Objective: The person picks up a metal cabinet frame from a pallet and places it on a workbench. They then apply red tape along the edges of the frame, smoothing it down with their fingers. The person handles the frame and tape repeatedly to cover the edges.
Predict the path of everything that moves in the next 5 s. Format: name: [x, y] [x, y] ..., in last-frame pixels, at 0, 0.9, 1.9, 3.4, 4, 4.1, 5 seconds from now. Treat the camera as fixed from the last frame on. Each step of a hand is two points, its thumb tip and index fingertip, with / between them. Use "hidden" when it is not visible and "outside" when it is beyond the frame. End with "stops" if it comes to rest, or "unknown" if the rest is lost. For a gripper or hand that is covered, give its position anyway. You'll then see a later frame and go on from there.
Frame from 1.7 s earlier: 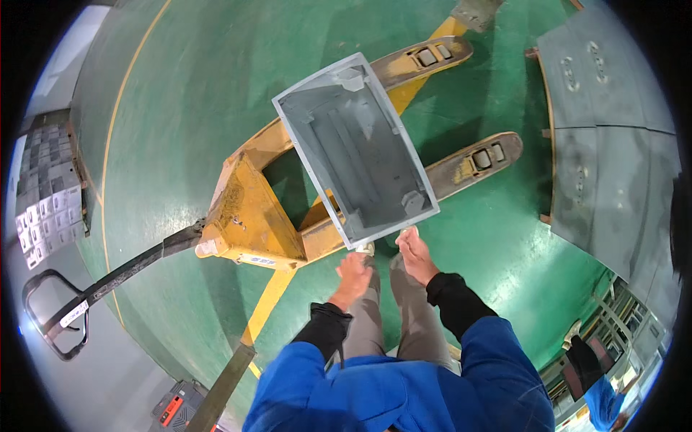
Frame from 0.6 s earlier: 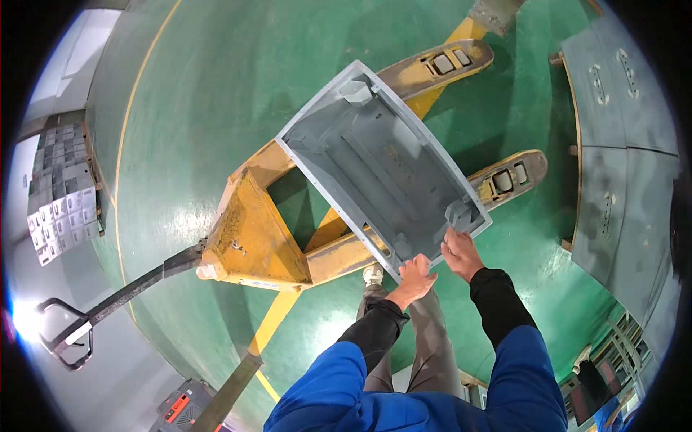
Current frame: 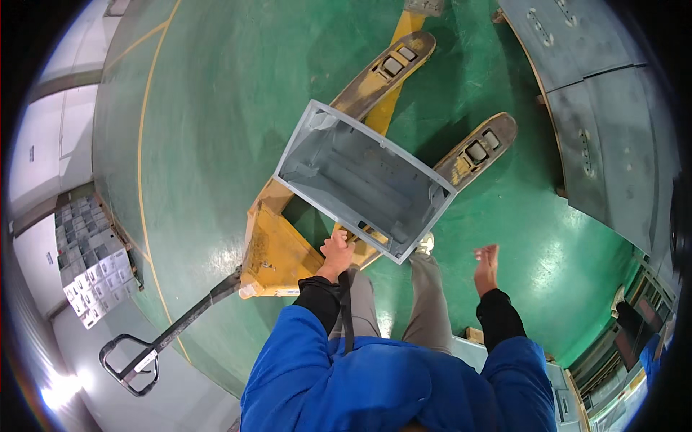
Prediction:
plain gray metal cabinet frame: [362, 181] [362, 181] [362, 181] [360, 186] [361, 184] [370, 191] [528, 327]
left hand: [352, 246]/[344, 235] [306, 253]/[303, 243] [287, 237]/[287, 227] [298, 193]/[302, 185] [291, 159]/[295, 157] [298, 161]/[302, 159] [548, 267]/[552, 269]
right hand: [485, 250]/[482, 250] [320, 164]/[324, 166] [375, 234]/[380, 233] [416, 234]/[421, 229] [412, 239]/[417, 237] [421, 252]/[426, 251] [511, 395]/[513, 395]

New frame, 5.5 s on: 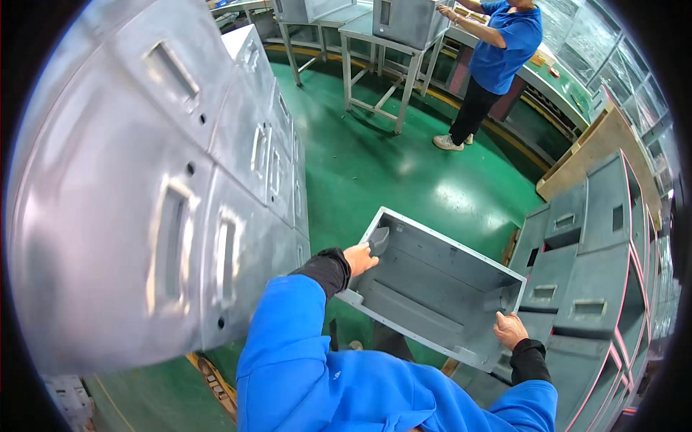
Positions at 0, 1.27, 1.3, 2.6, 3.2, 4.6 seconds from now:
plain gray metal cabinet frame: [432, 289] [354, 92] [352, 91] [254, 86] [247, 101] [239, 103]
left hand: [363, 267]/[367, 262] [305, 86]/[306, 86] [301, 86]/[303, 86] [227, 113]/[228, 112] [232, 124]/[232, 123] [266, 30]/[266, 34]
right hand: [496, 326]/[501, 323] [405, 96]/[410, 97] [401, 94]/[405, 95] [277, 59]/[276, 57] [265, 76]/[264, 75] outside

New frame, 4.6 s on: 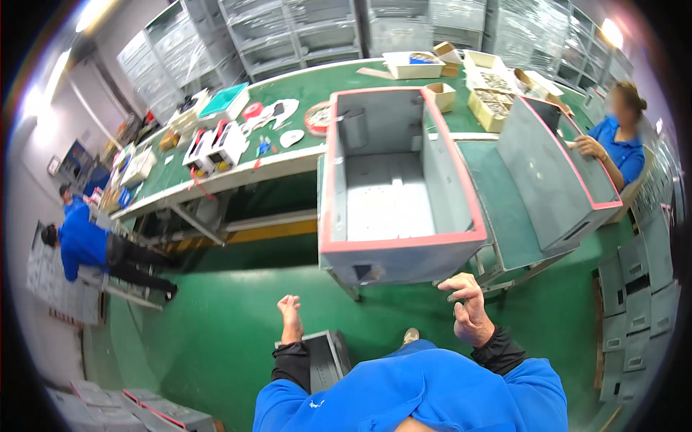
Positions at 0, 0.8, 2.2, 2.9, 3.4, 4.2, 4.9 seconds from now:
plain gray metal cabinet frame: [322, 359] [322, 359] [322, 359] [322, 359] [322, 359] [290, 392] [210, 351]
gray cabinet frame with red-taped edges: [395, 186] [401, 180] [499, 175] [489, 149] stops
left hand: [291, 294]/[289, 295] [345, 230]/[351, 232] [457, 204]/[453, 209] outside [355, 428]/outside [333, 428]/[328, 426] outside/[258, 429]
right hand: [454, 303]/[457, 294] [450, 250]/[455, 235] [575, 211]/[575, 213] [453, 325]/[456, 323] [316, 341]/[318, 338] [301, 341]/[298, 341] [245, 301]/[242, 297]

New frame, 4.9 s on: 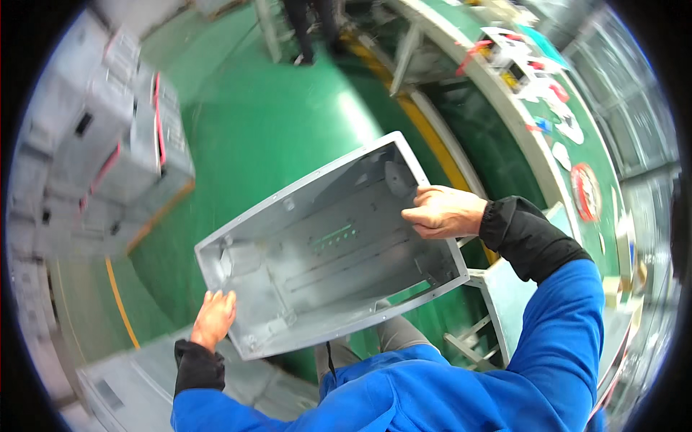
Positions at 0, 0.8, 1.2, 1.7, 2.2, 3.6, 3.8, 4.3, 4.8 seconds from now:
plain gray metal cabinet frame: [333, 251] [531, 284] [543, 306] [547, 315] [552, 310] [551, 317] stops
left hand: [232, 309]/[230, 299] [511, 151]/[523, 158] [588, 205]/[591, 213] [602, 206]/[612, 197] [609, 218]/[619, 213] [516, 74]/[512, 63] [492, 68]/[496, 59] [517, 100]/[527, 91] [507, 97]/[523, 83]
right hand: [419, 225]/[425, 219] [559, 384]/[561, 391] [520, 424]/[522, 430] outside [496, 394]/[498, 413] [432, 324]/[429, 321] [449, 259]/[449, 261] [475, 228]/[473, 229] [478, 239]/[475, 239]

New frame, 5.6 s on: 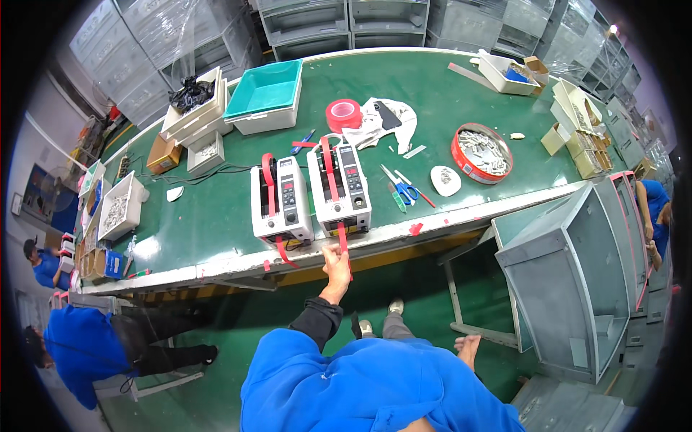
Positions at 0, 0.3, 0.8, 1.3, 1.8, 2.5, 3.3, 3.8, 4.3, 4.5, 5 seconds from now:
strip of red tape: [344, 244] [339, 250] [334, 270] [345, 272] [351, 288] [345, 302] [326, 399] [408, 322] [613, 266] [624, 295] [629, 281]
left hand: [346, 251]/[336, 247] [343, 273]/[335, 267] [341, 307]/[332, 299] [352, 324]/[344, 317] [360, 354]/[351, 347] [354, 377]/[345, 374] [338, 384]/[330, 382] [399, 300]/[405, 291] [615, 215]/[630, 211] [628, 244]/[635, 240] [629, 216]/[638, 221]
right hand: [468, 338]/[467, 339] [471, 349]/[470, 349] [450, 257]/[451, 259] [397, 229]/[394, 224] [377, 207]/[377, 195] [372, 221]/[368, 207] [361, 223]/[358, 211] [416, 303]/[411, 286] [633, 247]/[639, 245] [639, 273]/[644, 271] [641, 256]/[644, 250]

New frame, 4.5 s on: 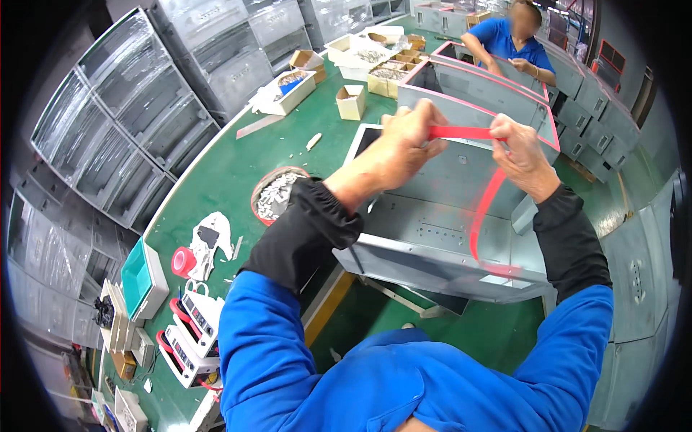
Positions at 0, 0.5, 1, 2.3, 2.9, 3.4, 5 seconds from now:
strip of red tape: [492, 189] [495, 159] [444, 209] [361, 231] [358, 246] stops
left hand: [433, 140]/[436, 125] [417, 107]/[432, 96] [381, 166]/[397, 150] [341, 217]/[347, 200] [338, 242]/[340, 227] stops
right hand: [495, 140]/[496, 131] [491, 113]/[487, 104] [460, 187]/[456, 180] [383, 242]/[381, 236] [376, 252]/[378, 250] [375, 251]/[377, 249] unknown

